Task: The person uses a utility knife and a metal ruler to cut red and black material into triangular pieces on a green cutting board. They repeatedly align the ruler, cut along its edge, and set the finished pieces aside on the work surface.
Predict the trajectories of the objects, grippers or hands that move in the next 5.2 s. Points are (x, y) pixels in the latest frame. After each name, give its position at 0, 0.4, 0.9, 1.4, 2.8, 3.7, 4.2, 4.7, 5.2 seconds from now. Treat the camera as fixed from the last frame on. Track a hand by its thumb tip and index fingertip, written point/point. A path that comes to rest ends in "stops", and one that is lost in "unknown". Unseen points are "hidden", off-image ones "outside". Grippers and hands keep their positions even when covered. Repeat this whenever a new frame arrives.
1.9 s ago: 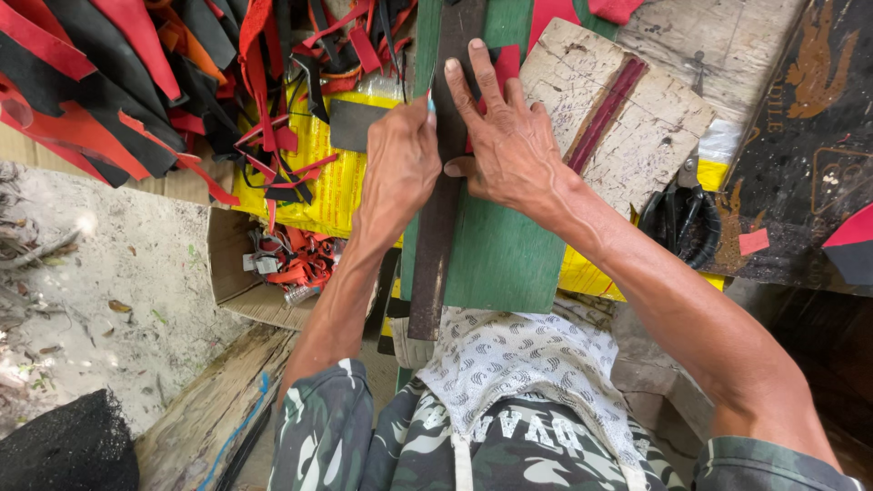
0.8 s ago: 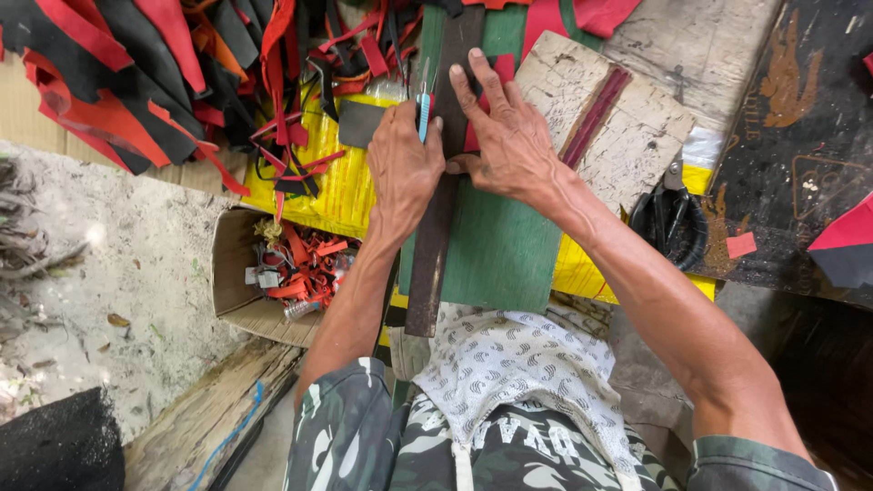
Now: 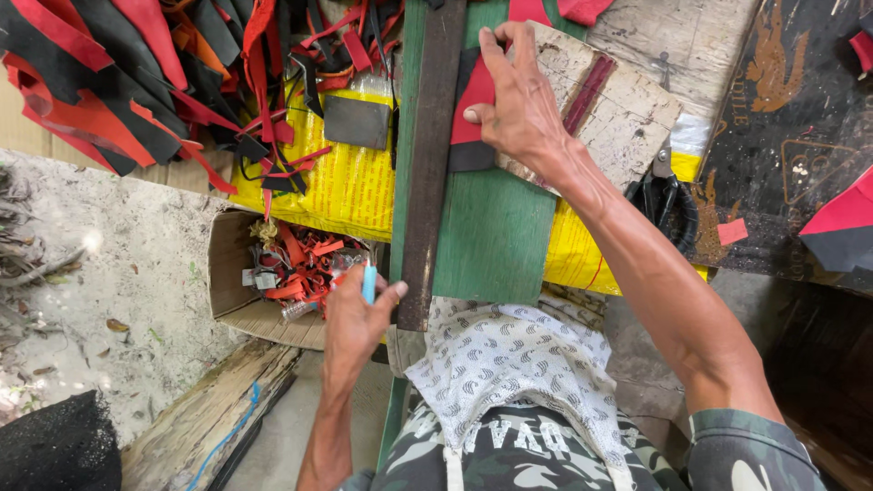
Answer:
light blue utility knife: (368, 284) (330, 299) (353, 266) (351, 265) (352, 266) (353, 265) (357, 265) (346, 284) (356, 288)
long dark metal ruler: (431, 158) (402, 173) (396, 161) (391, 160) (389, 160) (392, 160) (397, 162) (400, 175) (411, 175)
red and black patchwork piece: (475, 109) (494, 107) (557, 142) (570, 137) (555, 145) (553, 146) (558, 143) (569, 131) (465, 102)
left hand: (402, 285)/(382, 287) (373, 317)/(353, 299) (383, 274)/(367, 272) (381, 273)/(359, 282) (382, 274)/(363, 281) (383, 273)/(371, 271) (388, 273)/(369, 277) (376, 295)/(368, 293) (381, 289)/(384, 286)
right hand: (471, 112)/(484, 33) (531, 81)/(541, 48) (594, 175)/(616, 153) (595, 155)/(593, 163) (595, 146)/(595, 165) (591, 146)/(592, 168) (592, 143)/(597, 162) (593, 146)/(610, 132) (481, 105)/(494, 86)

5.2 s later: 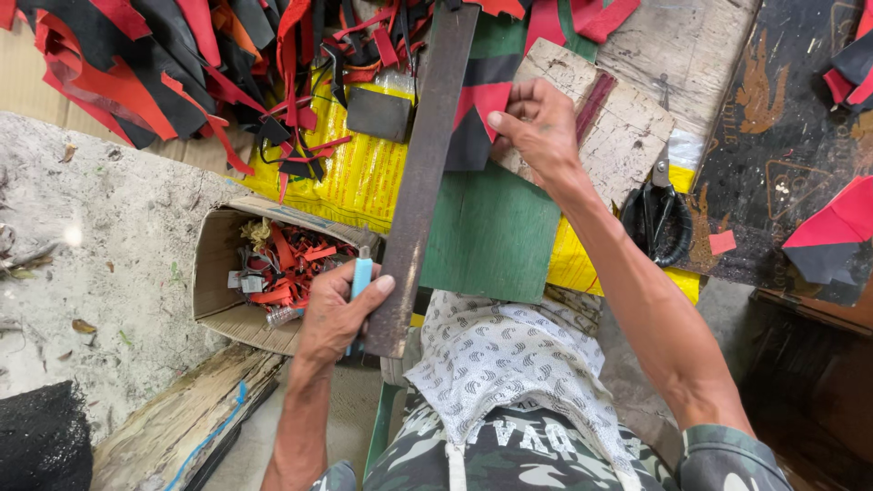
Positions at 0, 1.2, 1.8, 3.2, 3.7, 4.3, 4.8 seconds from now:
light blue utility knife: (360, 280) (391, 301) stops
long dark metal ruler: (423, 173) (447, 173) stops
left hand: (386, 282)/(387, 281) (413, 295)/(417, 305) (412, 287)/(418, 300) (412, 291)/(417, 307) stops
right hand: (493, 112)/(506, 96) (501, 107)/(520, 89) (500, 104)/(518, 89) (465, 142)/(468, 76) (467, 147)/(468, 80) (456, 154)/(467, 81) (446, 173)/(470, 81)

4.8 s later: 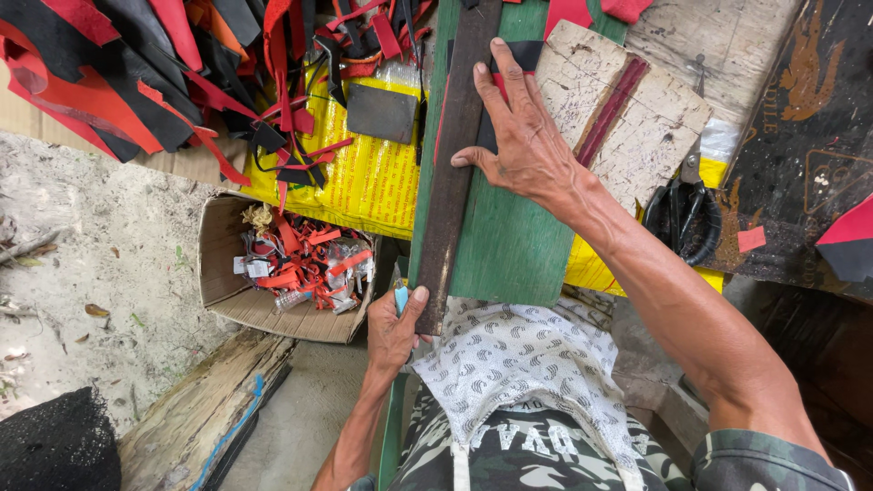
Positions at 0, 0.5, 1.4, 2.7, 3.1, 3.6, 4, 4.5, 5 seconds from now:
light blue utility knife: (401, 299) (362, 254) (440, 76) (436, 118) (436, 132) (422, 211) (444, 77) (442, 80) (436, 118)
left hand: (422, 290)/(427, 305) (364, 236)/(368, 218) (441, 79)/(441, 69) (436, 122)/(437, 117) (434, 141)/(433, 138) (419, 216)/(421, 204) (442, 80)/(445, 66) (440, 77)/(443, 68) (432, 123)/(437, 107)
right hand: (455, 167)/(480, 65) (452, 166)/(474, 58) (456, 171)/(463, 62) stops

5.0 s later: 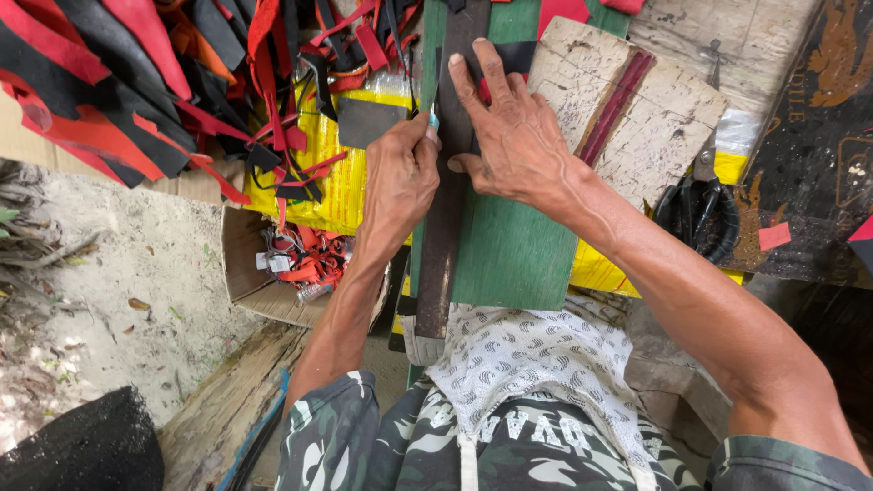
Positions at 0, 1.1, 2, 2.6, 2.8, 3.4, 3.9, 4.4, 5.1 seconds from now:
light blue utility knife: (432, 123) (421, 126) (436, 86) (434, 110) (431, 140) (371, 198) (399, 168) (361, 274) (362, 287)
long dark metal ruler: (450, 169) (447, 168) (449, 169) (449, 170) (449, 170) (449, 169) (447, 164) (447, 164) (423, 165)
red and black patchwork piece: (486, 98) (486, 97) (486, 98) (486, 98) (485, 97) (489, 94) (492, 100) (494, 97) (594, 115)
left hand: (428, 129)/(434, 110) (418, 134)/(426, 118) (431, 86)/(437, 91) (429, 117)/(432, 109) (428, 137)/(430, 128) (382, 210)/(375, 189) (408, 162)/(400, 164) (387, 264)/(374, 272) (399, 291)/(392, 280)
right hand: (460, 170)/(459, 60) (455, 168)/(457, 59) (461, 167)/(457, 59) (458, 168)/(456, 61) (460, 162)/(457, 55) (459, 161)/(459, 56) (519, 131)/(536, 78) (497, 109)/(530, 19) (638, 99)/(670, 54)

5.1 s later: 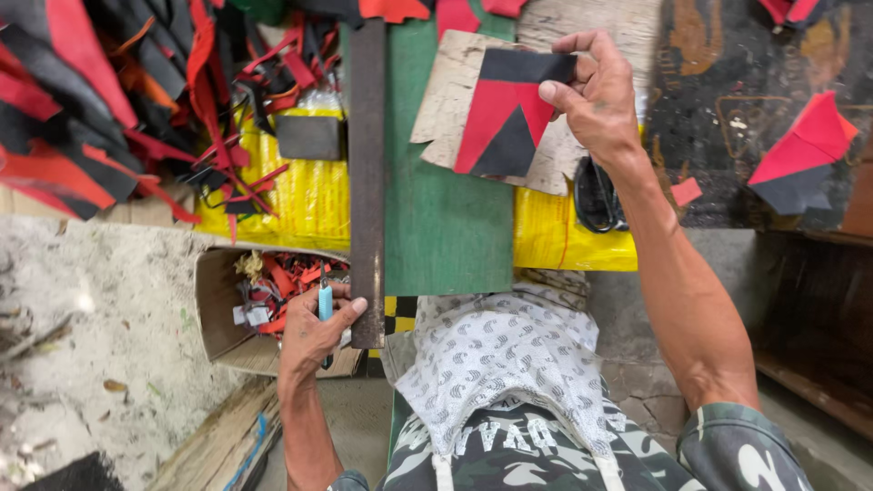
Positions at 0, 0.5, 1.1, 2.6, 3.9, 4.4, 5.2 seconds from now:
light blue utility knife: (325, 303) (326, 278) (298, 271) (311, 268) (348, 273) (349, 275) (332, 272)
long dark metal ruler: (367, 177) (359, 185) (329, 182) (342, 190) (380, 190) (379, 178) (364, 152)
red and black patchwork piece: (509, 112) (516, 129) (497, 144) outside outside outside hidden
black patchwork piece with orange triangle: (371, 8) (371, 8) (371, 8) (371, 8) (371, 8) outside (515, 135)
left hand: (361, 301)/(355, 294) (360, 274)/(346, 288) (327, 274)/(316, 281) (339, 275)/(325, 285) (379, 277)/(365, 285) (379, 277)/(365, 288) (365, 275)/(351, 281)
right hand: (543, 94)/(560, 53) (538, 130)/(560, 77) (533, 130)/(551, 103) outside outside outside (545, 164)/(549, 130)

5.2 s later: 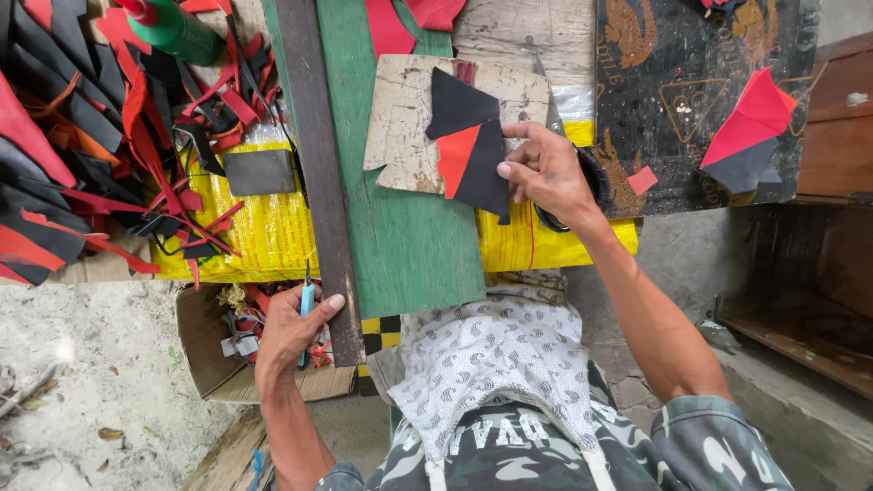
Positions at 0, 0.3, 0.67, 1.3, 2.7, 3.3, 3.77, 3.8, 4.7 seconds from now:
black patchwork piece with orange triangle: (468, 143) (464, 147) (459, 151) (460, 143) (463, 142) (457, 141) (455, 139) stops

